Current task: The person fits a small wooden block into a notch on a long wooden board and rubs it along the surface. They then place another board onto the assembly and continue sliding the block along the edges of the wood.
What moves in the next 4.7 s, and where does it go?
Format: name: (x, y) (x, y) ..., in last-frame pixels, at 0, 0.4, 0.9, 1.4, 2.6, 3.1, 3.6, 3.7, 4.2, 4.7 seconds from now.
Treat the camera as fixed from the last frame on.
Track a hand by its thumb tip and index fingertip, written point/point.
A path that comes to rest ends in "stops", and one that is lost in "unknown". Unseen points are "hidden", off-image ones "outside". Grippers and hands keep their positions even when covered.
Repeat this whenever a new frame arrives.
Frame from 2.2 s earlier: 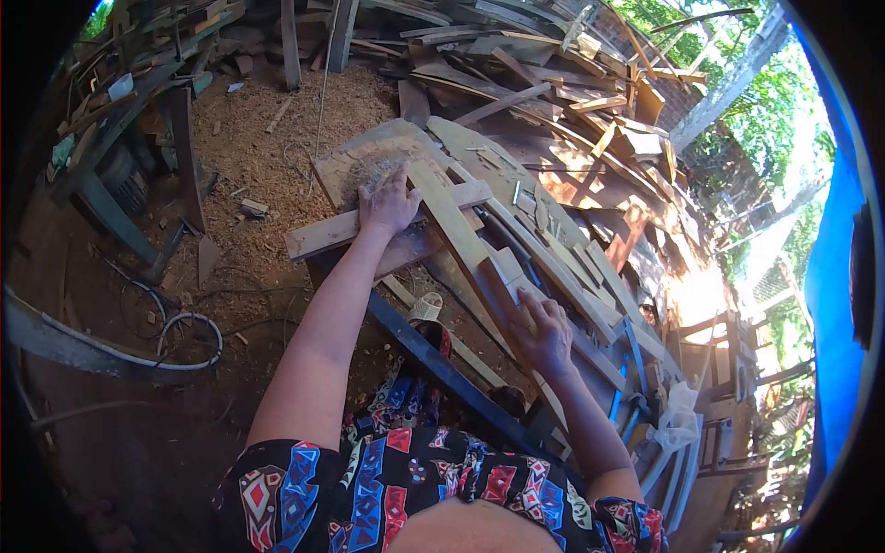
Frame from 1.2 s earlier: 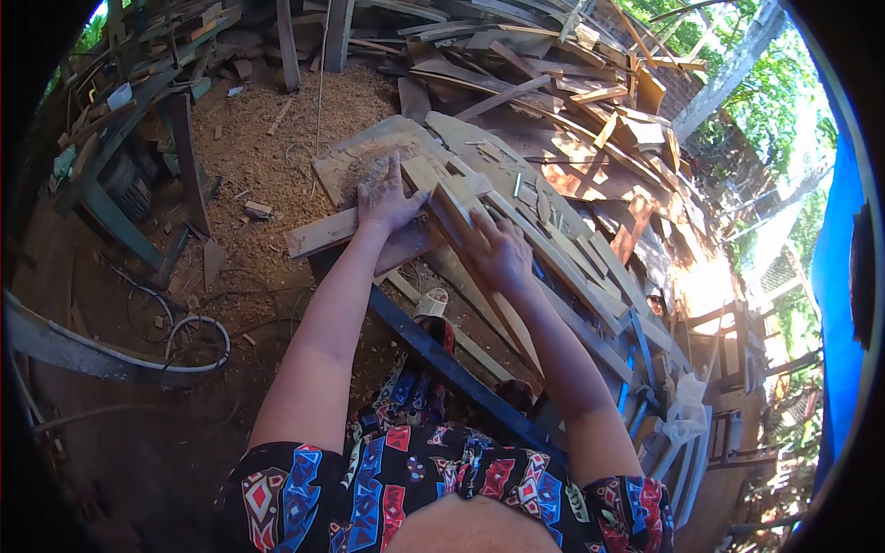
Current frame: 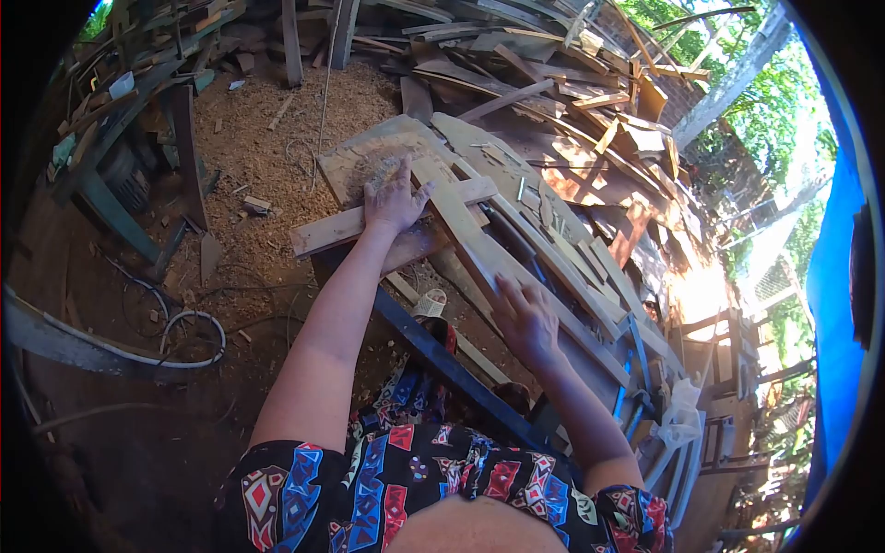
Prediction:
small wooden sanding block: (494, 272) (498, 259) (509, 284) (544, 314) (544, 302) (529, 290) (528, 287) (530, 293) (507, 260) (525, 295)
left hand: (432, 184)/(403, 154) (426, 186)/(404, 158) (426, 188)/(405, 161) (424, 195)/(421, 166) (423, 210)/(435, 175) (419, 190)/(417, 168) (441, 203)/(435, 174) stops
right hand: (497, 315)/(503, 277) (505, 296)/(511, 261) (514, 326)/(521, 291) (544, 354)/(560, 320) (544, 340)/(558, 306) (531, 326)/(544, 292) (528, 327)/(541, 288) (530, 334)/(543, 295) (512, 303)/(523, 264) (529, 335)/(540, 299)

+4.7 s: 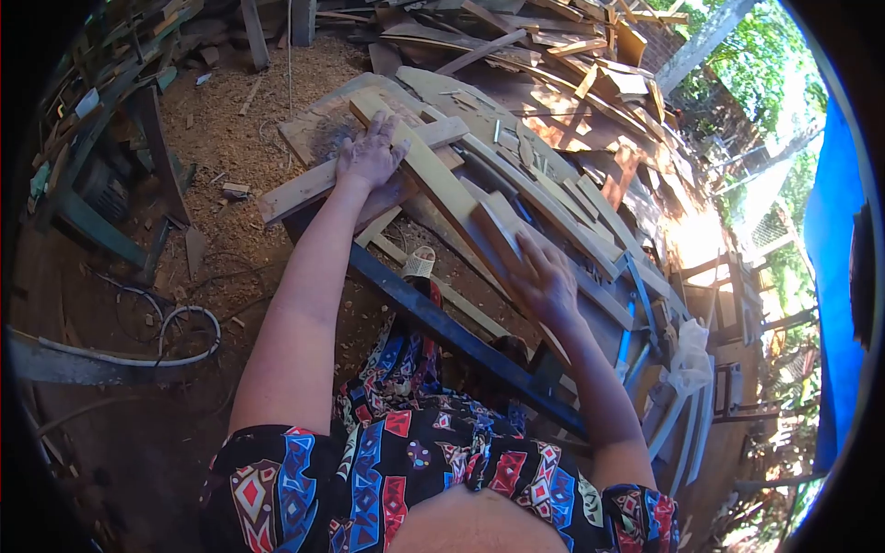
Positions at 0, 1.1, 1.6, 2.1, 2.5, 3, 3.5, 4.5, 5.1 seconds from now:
small wooden sanding block: (506, 234) (499, 249) (460, 197) (456, 198) (494, 241) (477, 190) (483, 197) (488, 201) (535, 274)
right hand: (516, 277)/(523, 236) (510, 298)/(518, 256) (475, 236)/(481, 195) (470, 241)/(476, 200) (508, 291)/(513, 248) (486, 232)/(492, 190) (493, 242)/(500, 202) (502, 245)/(506, 205) (546, 316)/(555, 278)

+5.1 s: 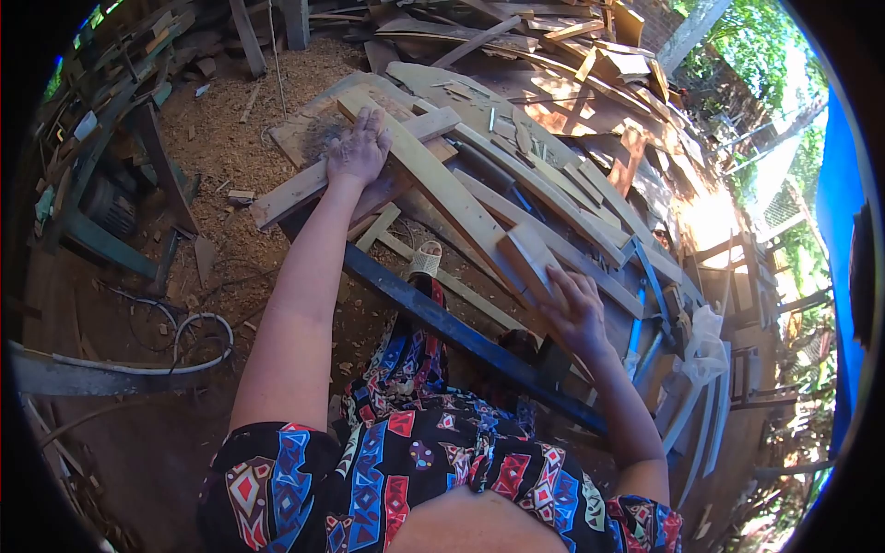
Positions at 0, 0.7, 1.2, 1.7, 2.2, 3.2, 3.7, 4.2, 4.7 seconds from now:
small wooden sanding block: (532, 265) (516, 260) (525, 263) (532, 264) (524, 241) (568, 286) stops
right hand: (546, 308)/(553, 269) (533, 308)/(538, 269) (536, 311)/(545, 265) (542, 310)/(552, 267) (535, 283)/(544, 240) (570, 331)/(587, 290) stops

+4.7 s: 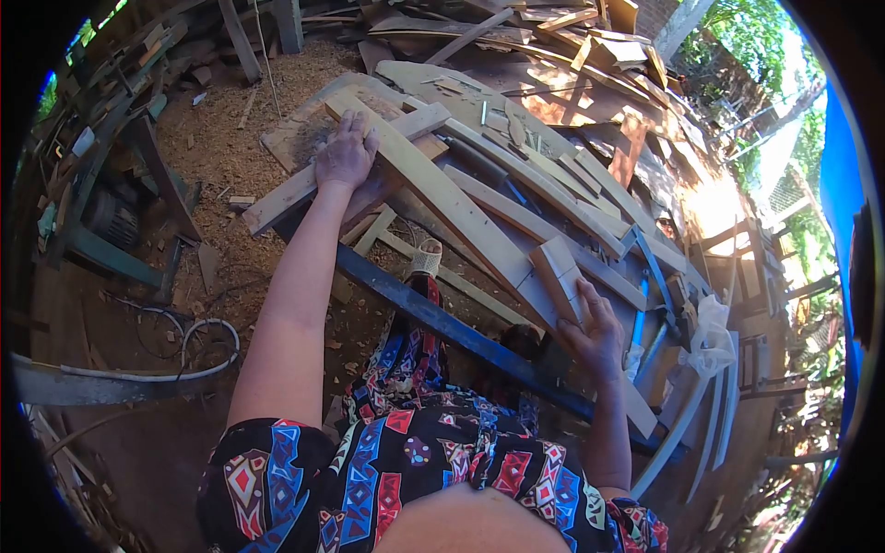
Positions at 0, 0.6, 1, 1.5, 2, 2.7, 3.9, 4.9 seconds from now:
small wooden sanding block: (563, 278) (499, 213) (532, 262) (510, 244) (550, 295) (464, 215) (556, 292) (561, 289)
long pale wooden board: (466, 217) (467, 220) (474, 230) (476, 226) (477, 230) (481, 241) (478, 225) hidden
right hand: (564, 324)/(585, 279) (510, 257)/(519, 210) (547, 309)/(556, 261) (523, 287)/(529, 241) (557, 344)/(567, 300) (484, 261)/(487, 213) (567, 339)/(577, 295) (573, 332)/(582, 289)

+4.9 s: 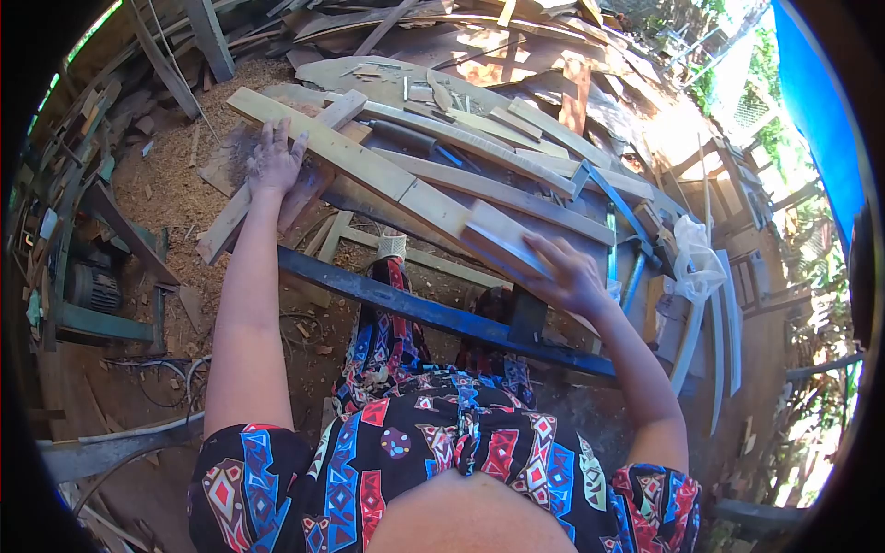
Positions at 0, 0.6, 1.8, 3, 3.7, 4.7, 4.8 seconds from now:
small wooden sanding block: (507, 241) (452, 211) (449, 210) (443, 200) (571, 266) (579, 284) (558, 268)
right hand: (532, 283)/(530, 236) (479, 249)/(478, 202) (474, 246)/(473, 197) (464, 234)/(464, 187) (582, 308)/(590, 263) (591, 322)/(600, 280) (573, 307)/(581, 264)

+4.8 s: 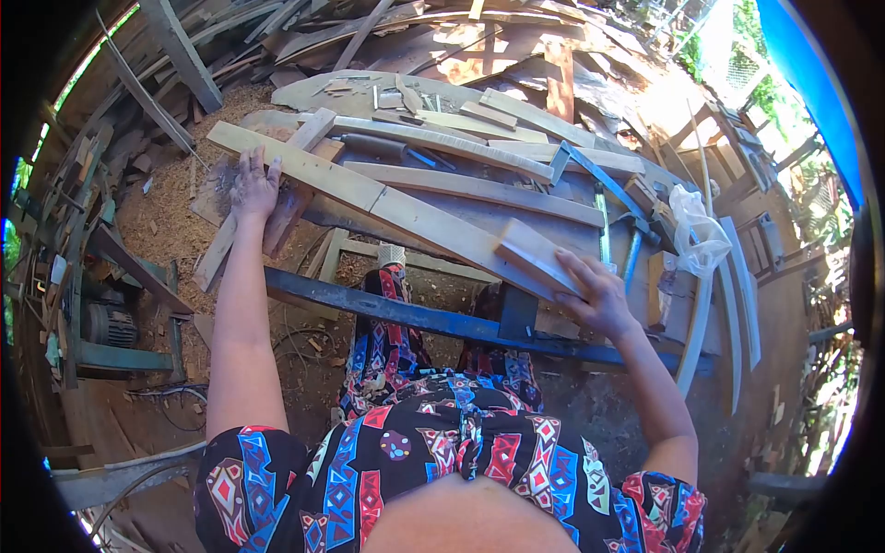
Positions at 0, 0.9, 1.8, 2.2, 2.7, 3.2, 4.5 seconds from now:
small wooden sanding block: (539, 259) (549, 281) (505, 261) (501, 248) (421, 219) (448, 228) (398, 168)
right hand: (560, 297)/(562, 251) (571, 320)/(574, 274) (532, 306)/(528, 259) (529, 291)/(527, 246) (455, 259)/(446, 213) (478, 269)/(473, 224) (418, 201)/(423, 159)

